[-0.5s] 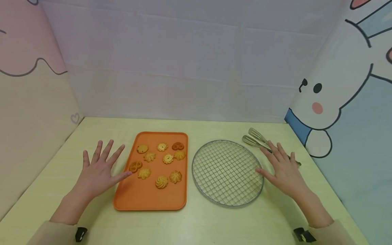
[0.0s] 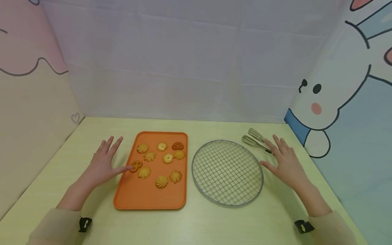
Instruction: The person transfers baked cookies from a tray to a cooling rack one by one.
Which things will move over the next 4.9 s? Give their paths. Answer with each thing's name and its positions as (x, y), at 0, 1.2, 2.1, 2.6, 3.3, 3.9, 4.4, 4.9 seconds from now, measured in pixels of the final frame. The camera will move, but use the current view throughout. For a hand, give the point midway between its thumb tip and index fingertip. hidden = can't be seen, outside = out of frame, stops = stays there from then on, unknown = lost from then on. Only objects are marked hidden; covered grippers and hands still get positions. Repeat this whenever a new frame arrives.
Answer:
metal tongs: (268, 149) (269, 147) (268, 145) (269, 145) (273, 138) (265, 136) (252, 139) (234, 149)
right hand: (262, 151) (265, 145) (263, 145) (265, 144) (268, 137) (258, 134) (245, 139) (226, 149)

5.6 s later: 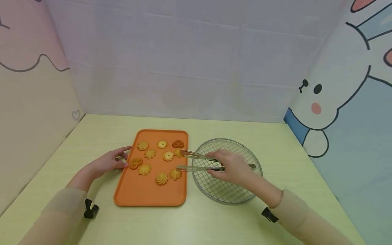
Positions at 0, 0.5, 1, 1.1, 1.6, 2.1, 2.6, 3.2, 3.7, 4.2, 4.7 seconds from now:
metal tongs: (214, 164) (208, 167) (205, 168) (204, 168) (203, 170) (202, 171) (202, 169) (208, 166) (222, 158) (235, 155) (244, 151)
ridged star-shaped cookie: (175, 174) (175, 174) (175, 174) (175, 174) (175, 174) (173, 174) (173, 172) (176, 168) (189, 155) (203, 150) (215, 144)
right hand: (206, 164) (200, 168) (195, 170) (195, 170) (194, 172) (194, 173) (195, 171) (200, 167) (215, 159) (229, 155) (237, 151)

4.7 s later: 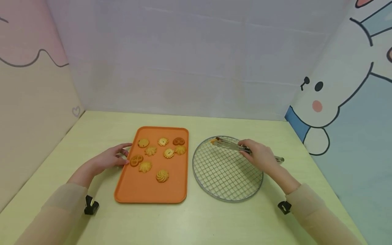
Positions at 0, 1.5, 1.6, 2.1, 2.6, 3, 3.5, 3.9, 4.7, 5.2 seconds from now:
metal tongs: (245, 149) (245, 152) (245, 153) (247, 153) (244, 152) (235, 146) (220, 150) (206, 156) (191, 170) (189, 171)
ridged star-shaped cookie: (216, 142) (215, 148) stops
right hand: (238, 149) (238, 152) (238, 153) (239, 154) (235, 153) (227, 148) (212, 153) (198, 158) (185, 172) (182, 173)

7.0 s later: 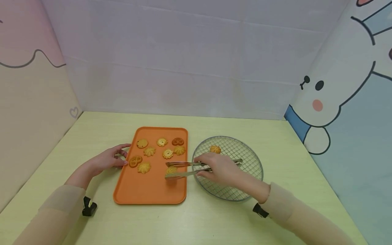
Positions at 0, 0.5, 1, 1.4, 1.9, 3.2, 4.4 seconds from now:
metal tongs: (202, 167) (219, 159) (236, 157) (247, 155) (254, 154) (255, 151) (251, 147)
round swirl cookie: (171, 172) (187, 161) (203, 155) (214, 150) (224, 146) (230, 147) (231, 149)
right hand: (195, 169) (212, 161) (229, 158) (239, 156) (247, 154) (250, 152) (243, 147)

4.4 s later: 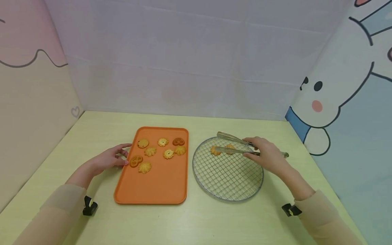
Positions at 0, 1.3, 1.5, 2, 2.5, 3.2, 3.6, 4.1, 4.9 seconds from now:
metal tongs: (250, 148) (204, 146) (196, 149) (183, 155) (177, 157) (171, 163) (172, 165) (172, 165) (177, 162)
right hand: (243, 147) (196, 147) (189, 150) (175, 157) (169, 159) (164, 165) (165, 166) (166, 167) (170, 165)

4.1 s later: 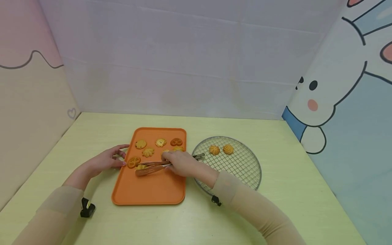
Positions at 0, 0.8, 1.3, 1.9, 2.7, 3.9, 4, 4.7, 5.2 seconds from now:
metal tongs: (170, 163) (174, 160) (182, 154) (197, 152) (224, 157) (233, 163) stops
yellow leaf-shaped cookie: (142, 168) (146, 167) (152, 163) (165, 160) (192, 162) (205, 165) stops
left hand: (127, 154) (127, 155) (127, 155) (127, 157) (127, 164) stops
right hand: (163, 165) (168, 163) (176, 159) (191, 156) (217, 161) (226, 165) (226, 165) (225, 163) (226, 160)

